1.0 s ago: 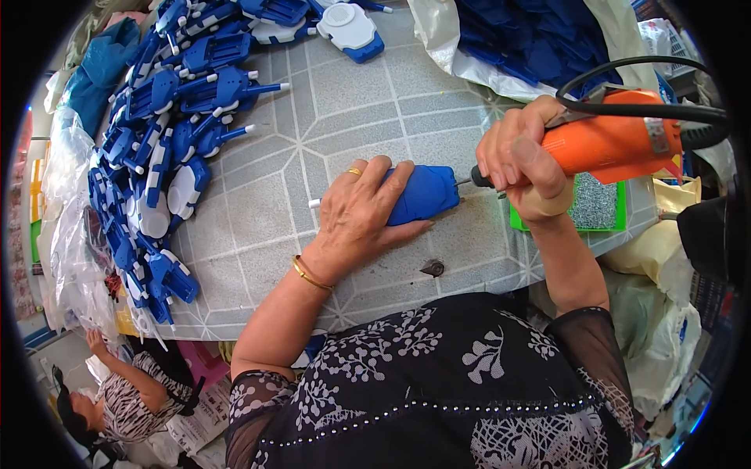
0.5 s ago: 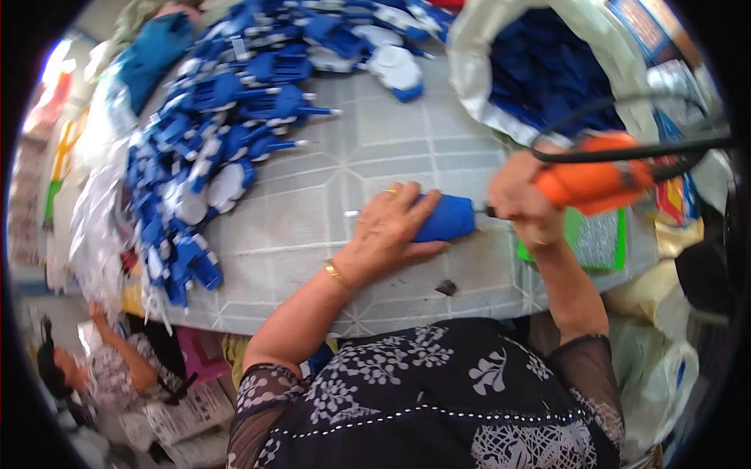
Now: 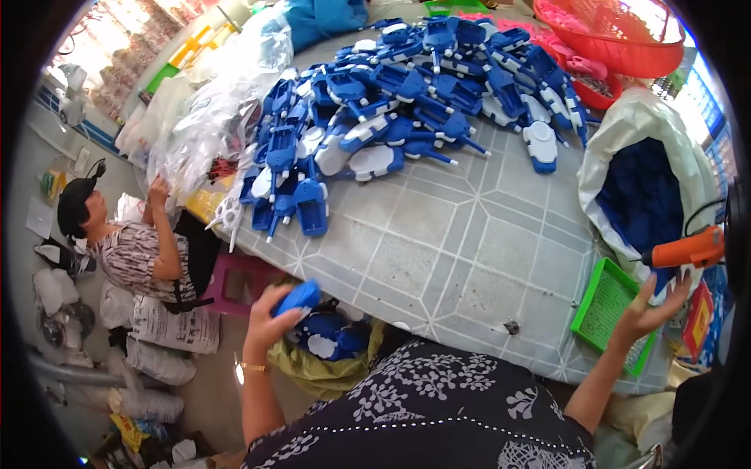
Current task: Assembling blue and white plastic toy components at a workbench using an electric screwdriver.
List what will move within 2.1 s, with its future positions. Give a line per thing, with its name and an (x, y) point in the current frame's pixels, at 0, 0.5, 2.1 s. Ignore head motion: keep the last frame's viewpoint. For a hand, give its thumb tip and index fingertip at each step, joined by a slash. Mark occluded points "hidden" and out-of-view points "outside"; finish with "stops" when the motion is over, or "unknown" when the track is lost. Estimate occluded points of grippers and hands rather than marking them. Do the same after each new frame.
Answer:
blue and white plastic toy: (541, 144) (534, 138) (517, 262)
left hand: (302, 315)/(296, 291) (343, 328)/(334, 318) (510, 290)/(524, 240)
right hand: (655, 271)/(682, 265) (528, 160)/(546, 130) (605, 215)/(601, 204)

